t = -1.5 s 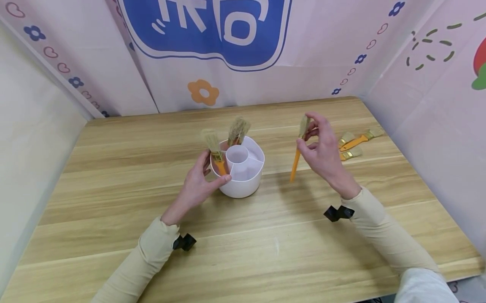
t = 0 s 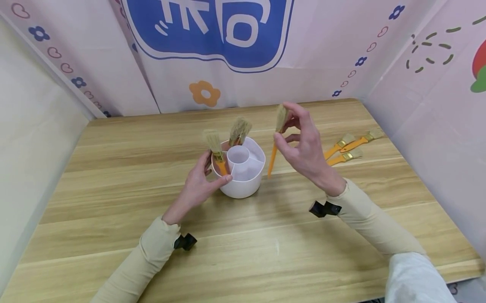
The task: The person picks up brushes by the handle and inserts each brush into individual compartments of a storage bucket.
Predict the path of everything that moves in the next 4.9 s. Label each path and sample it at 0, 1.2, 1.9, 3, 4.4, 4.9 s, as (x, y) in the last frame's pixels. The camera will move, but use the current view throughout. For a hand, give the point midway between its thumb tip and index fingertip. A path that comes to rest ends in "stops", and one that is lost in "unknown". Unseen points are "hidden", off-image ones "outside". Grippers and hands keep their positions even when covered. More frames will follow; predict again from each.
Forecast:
orange-handled paint brush: (276, 141) (247, 153) (236, 164) (232, 168) stops
right hand: (272, 120) (238, 139) (224, 162) (225, 165) (333, 140) (345, 146)

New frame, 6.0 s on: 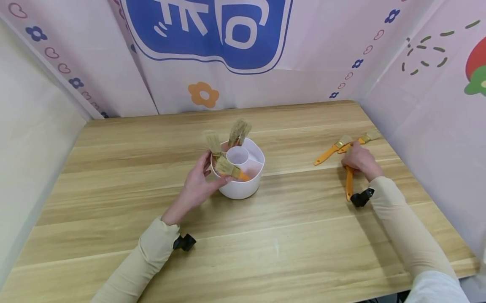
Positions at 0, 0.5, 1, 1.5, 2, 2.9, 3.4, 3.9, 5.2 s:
orange-handled paint brush: (349, 172) (347, 172) (344, 165) (337, 152) (332, 145) (316, 143) (303, 140) (295, 140) (287, 135)
right hand: (341, 154) (333, 152) (327, 142) (326, 131) (323, 125) (302, 126) (290, 124) (280, 124) (272, 116)

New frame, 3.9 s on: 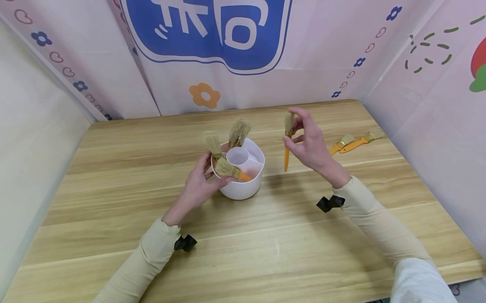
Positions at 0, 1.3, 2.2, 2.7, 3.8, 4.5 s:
orange-handled paint brush: (288, 141) (274, 135) (262, 136) (249, 152) (244, 162) (240, 165)
right hand: (280, 124) (270, 117) (259, 121) (240, 141) (232, 157) (233, 160)

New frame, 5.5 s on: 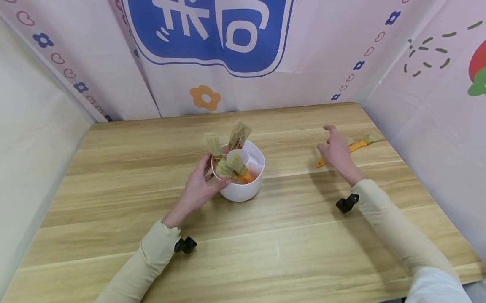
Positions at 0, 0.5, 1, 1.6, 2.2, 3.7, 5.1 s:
orange-handled paint brush: (323, 162) (334, 152) (334, 152) (334, 152) (334, 153) (326, 151) (306, 158)
right hand: (316, 134) (335, 134) (333, 140) (334, 142) (331, 142) (319, 131) (297, 135)

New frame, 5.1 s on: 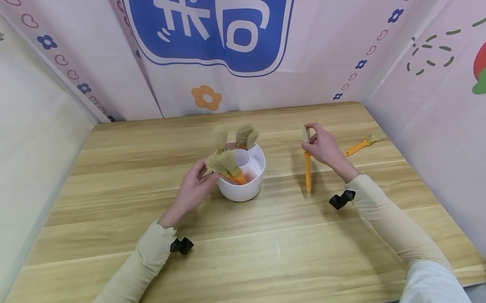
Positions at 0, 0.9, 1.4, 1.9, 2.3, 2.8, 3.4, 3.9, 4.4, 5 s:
orange-handled paint brush: (308, 157) (297, 149) (291, 147) (286, 144) (283, 141) (276, 138) (267, 129) (251, 128) (240, 132) (232, 144)
right hand: (298, 134) (291, 125) (284, 123) (281, 122) (279, 121) (272, 117) (265, 108) (246, 108) (232, 112) (220, 128)

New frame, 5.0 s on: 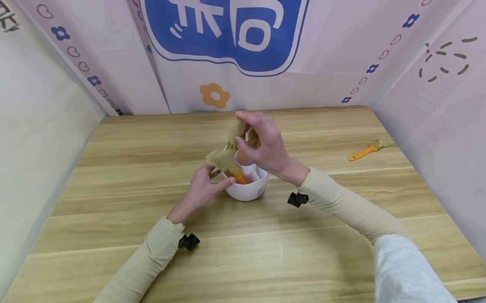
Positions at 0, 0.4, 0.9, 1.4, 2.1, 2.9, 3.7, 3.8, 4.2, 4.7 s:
orange-handled paint brush: (241, 143) (236, 147) (238, 149) (235, 149) (235, 149) (239, 153) stops
right hand: (231, 126) (224, 136) (225, 139) (227, 146) (225, 144) (250, 118) (287, 113) (292, 112) (311, 113) (333, 113)

